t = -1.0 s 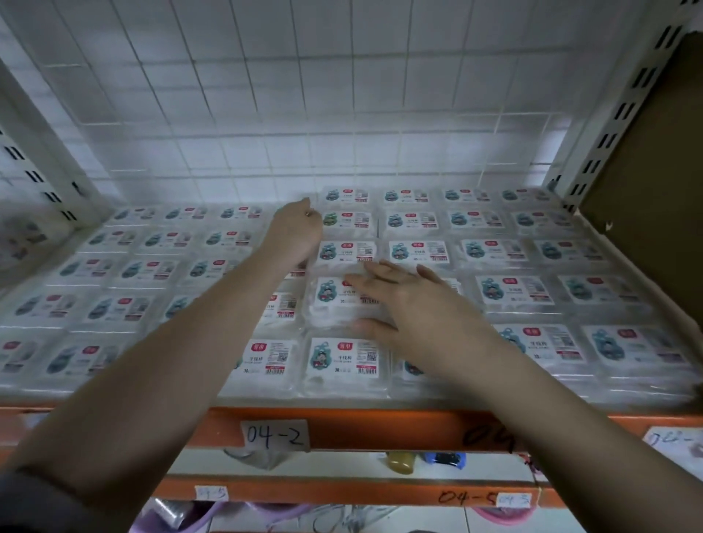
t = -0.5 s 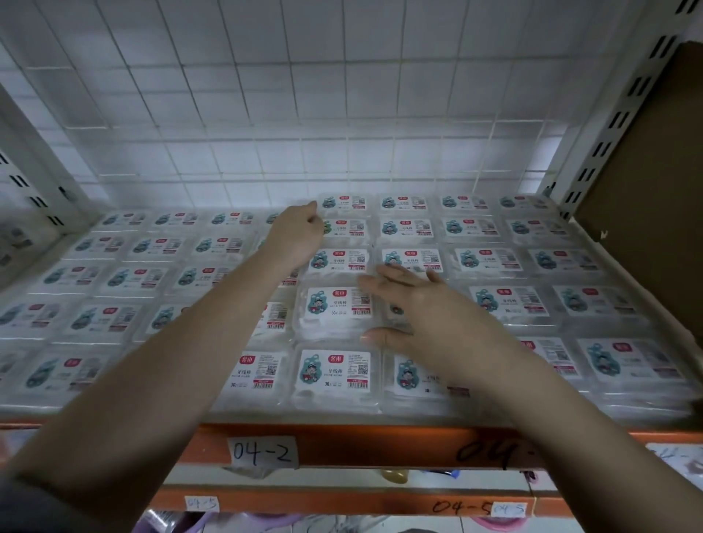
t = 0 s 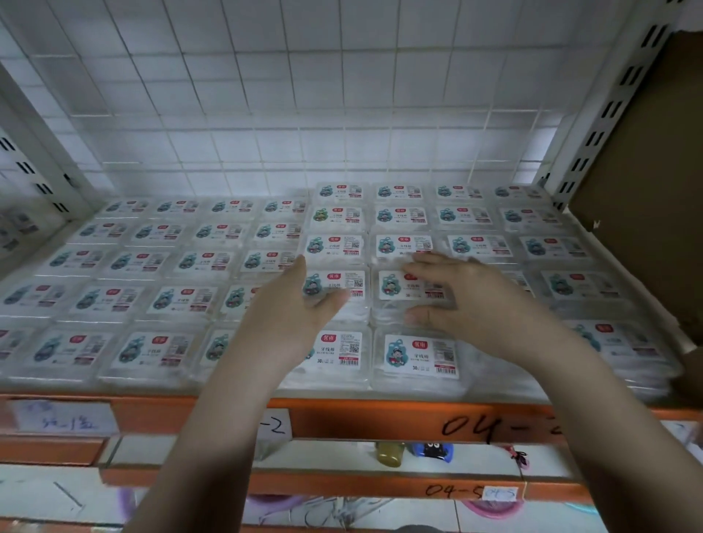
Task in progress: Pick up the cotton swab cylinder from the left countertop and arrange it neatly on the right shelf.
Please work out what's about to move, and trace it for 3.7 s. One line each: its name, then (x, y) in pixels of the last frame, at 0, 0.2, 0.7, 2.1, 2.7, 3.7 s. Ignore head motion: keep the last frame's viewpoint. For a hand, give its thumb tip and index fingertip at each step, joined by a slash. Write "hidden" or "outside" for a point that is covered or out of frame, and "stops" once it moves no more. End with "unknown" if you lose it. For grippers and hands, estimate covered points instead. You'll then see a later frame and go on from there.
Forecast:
left hand: (351, 282)/(309, 243) (350, 287)/(309, 246) (511, 364)/(486, 274) (229, 379)/(241, 341) (156, 373)/(175, 339) (8, 365)/(21, 328)
right hand: (400, 307)/(391, 248) (467, 288)/(457, 240) (547, 377)/(533, 299) (278, 379)/(267, 339) (243, 375)/(253, 336) (207, 376)/(209, 338)

